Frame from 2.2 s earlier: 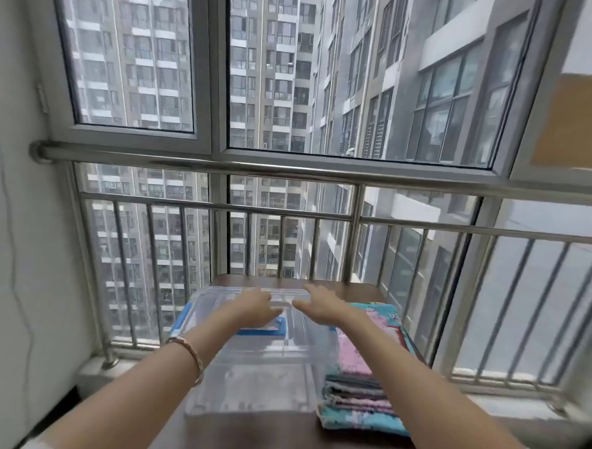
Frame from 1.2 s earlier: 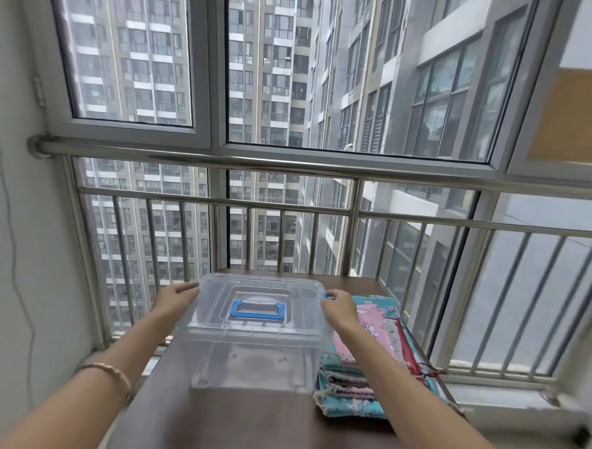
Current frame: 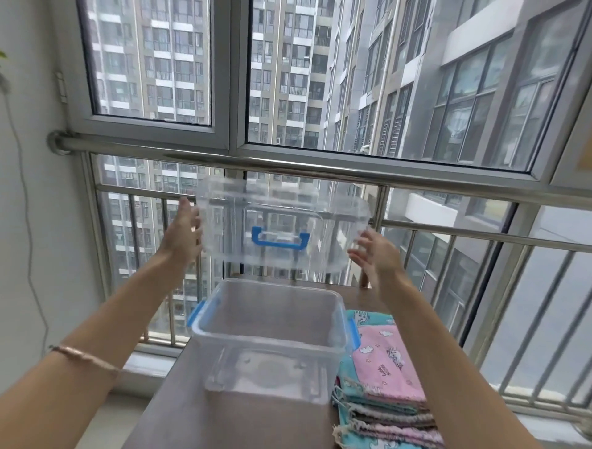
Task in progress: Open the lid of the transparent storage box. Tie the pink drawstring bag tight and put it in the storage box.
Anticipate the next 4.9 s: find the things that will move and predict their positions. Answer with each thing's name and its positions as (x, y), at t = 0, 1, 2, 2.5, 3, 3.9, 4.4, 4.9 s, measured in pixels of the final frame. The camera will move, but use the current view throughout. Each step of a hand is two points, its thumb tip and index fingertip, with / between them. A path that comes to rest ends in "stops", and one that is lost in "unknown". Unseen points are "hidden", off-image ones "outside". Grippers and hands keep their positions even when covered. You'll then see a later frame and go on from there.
transparent lid with blue handle: (281, 230) (278, 298) (280, 310) stops
pink unicorn drawstring bag: (384, 363) (384, 363) (384, 363) (391, 356) (409, 339) (322, 396) (316, 410) (315, 407)
left hand: (186, 199)/(206, 207) (233, 248)/(224, 271) (334, 275)/(339, 277) (363, 383)/(371, 387) (388, 342)/(394, 346) (244, 333)/(242, 360) (297, 319)/(309, 325) (321, 331)/(320, 328)
right hand: (364, 233)/(354, 237) (328, 274)/(331, 291) (364, 295)/(356, 294) (428, 391)/(413, 370) (443, 320)/(433, 327) (370, 345)/(402, 373) (328, 348)/(310, 330) (306, 333)/(302, 348)

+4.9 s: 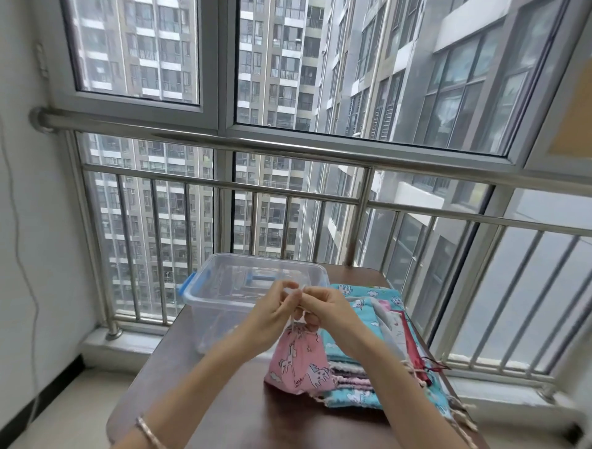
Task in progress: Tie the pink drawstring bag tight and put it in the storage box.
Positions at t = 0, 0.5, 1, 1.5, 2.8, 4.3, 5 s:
pink unicorn drawstring bag: (299, 362) (298, 363) (296, 362) (294, 369) (294, 372) (291, 380) (293, 378)
left hand: (304, 291)/(303, 291) (295, 304)/(294, 317) (295, 307)/(293, 318) (296, 310)/(294, 319) (274, 330)/(277, 332) (297, 333)/(296, 338) (302, 327)/(302, 333)
right hand: (290, 294)/(287, 308) (292, 316)/(294, 294) (298, 323)/(291, 324) (316, 284)/(304, 295) (302, 315)/(297, 315) (291, 329)/(294, 319) (306, 334)/(300, 334)

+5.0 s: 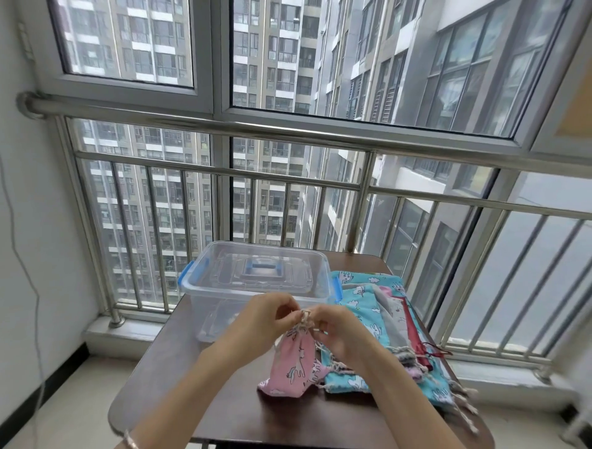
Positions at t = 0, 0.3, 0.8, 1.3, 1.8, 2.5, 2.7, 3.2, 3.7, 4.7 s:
pink unicorn drawstring bag: (294, 365) (295, 361) (295, 361) (298, 372) (302, 377) (297, 379) (297, 380) (298, 375) (297, 368) (300, 376)
left hand: (303, 314)/(303, 320) (304, 310)/(304, 319) (302, 313)/(301, 319) (295, 328)/(297, 330) (309, 325)/(316, 316) (307, 329)/(297, 309) (301, 332)/(298, 311) (303, 328)/(303, 314) (303, 313)/(308, 320) (313, 329)/(312, 328)
right hand: (306, 322)/(300, 322) (306, 313)/(318, 309) (311, 310)/(313, 315) (314, 311)/(314, 331) (307, 330)/(309, 339) (306, 329)/(300, 312) (303, 332)/(296, 316) (303, 328)/(310, 314) (302, 318)/(307, 317) (320, 328)/(324, 329)

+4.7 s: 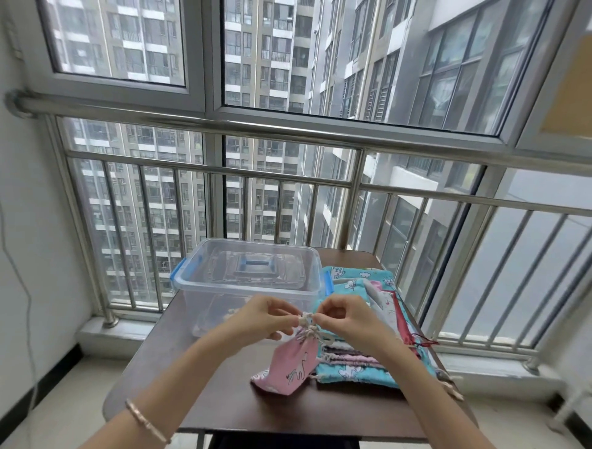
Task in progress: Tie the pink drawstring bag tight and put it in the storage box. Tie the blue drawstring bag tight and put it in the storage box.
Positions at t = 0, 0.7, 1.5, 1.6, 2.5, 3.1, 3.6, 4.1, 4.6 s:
pink unicorn drawstring bag: (290, 365) (289, 364) (287, 363) (285, 357) (262, 261) (267, 317) (257, 324) stops
blue unicorn drawstring bag: (346, 298) (346, 298) (346, 298) (346, 298) (346, 298) (346, 298) (346, 298) (364, 316) (360, 307)
left hand: (303, 321)/(303, 320) (294, 320)/(291, 320) (286, 315)/(284, 315) (283, 308)/(282, 310) (241, 271)/(252, 260) (252, 312)/(253, 307) (294, 254)/(295, 260) (339, 316)/(345, 322) (337, 320)/(341, 319)
right hand: (311, 320)/(314, 321) (308, 320)/(312, 323) (294, 343)/(284, 309) (300, 329)/(288, 312) (294, 259)/(288, 258) (282, 295)/(289, 297) (307, 250)/(296, 256) (370, 331)/(374, 333) (375, 304)/(374, 312)

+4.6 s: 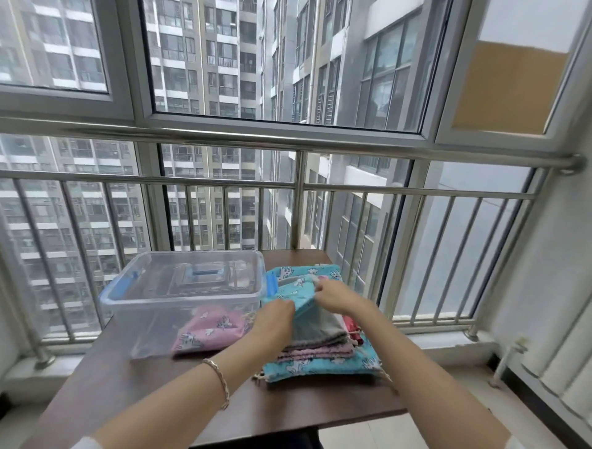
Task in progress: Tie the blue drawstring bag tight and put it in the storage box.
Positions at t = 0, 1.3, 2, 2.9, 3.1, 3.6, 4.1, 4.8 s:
blue unicorn drawstring bag: (298, 302) (216, 349) (207, 353) (204, 359) (206, 359) (221, 345) (211, 352) (209, 359)
left hand: (282, 318)/(287, 316) (176, 305)/(171, 318) (186, 257)/(201, 258) (228, 259)/(240, 265) (231, 273)/(229, 274) (233, 290)/(224, 302) (227, 293)/(229, 304) (231, 300)/(221, 318)
right hand: (319, 297)/(318, 305) (261, 294)/(280, 313) (257, 266)/(238, 265) (215, 304)/(212, 316) (222, 297)/(219, 312) (228, 284)/(224, 292) (230, 308)/(228, 285) (235, 297)/(224, 303)

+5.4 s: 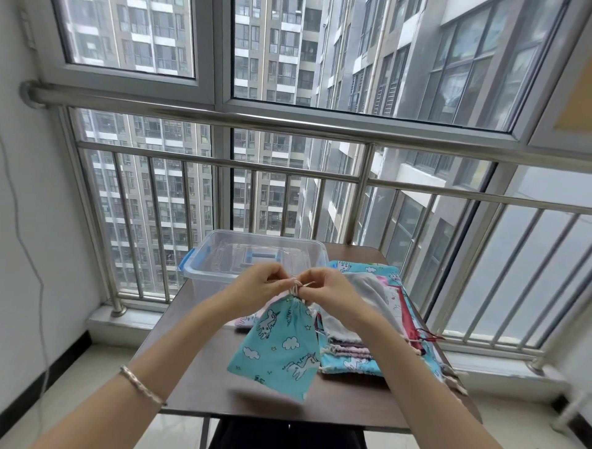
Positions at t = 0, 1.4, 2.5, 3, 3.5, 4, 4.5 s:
blue unicorn drawstring bag: (279, 347) (305, 350) (289, 331) (294, 350) (290, 351) (288, 349) (288, 341)
left hand: (295, 281)/(289, 289) (275, 293)/(277, 296) (283, 284)/(283, 281) (282, 305)/(286, 295) (303, 298)/(302, 300) (304, 290)/(302, 299) (302, 287)/(301, 290)
right hand: (293, 294)/(292, 289) (325, 268)/(317, 284) (300, 277)/(309, 303) (297, 288)/(294, 297) (297, 290)/(298, 303) (304, 295)/(301, 287) (303, 290)/(308, 277)

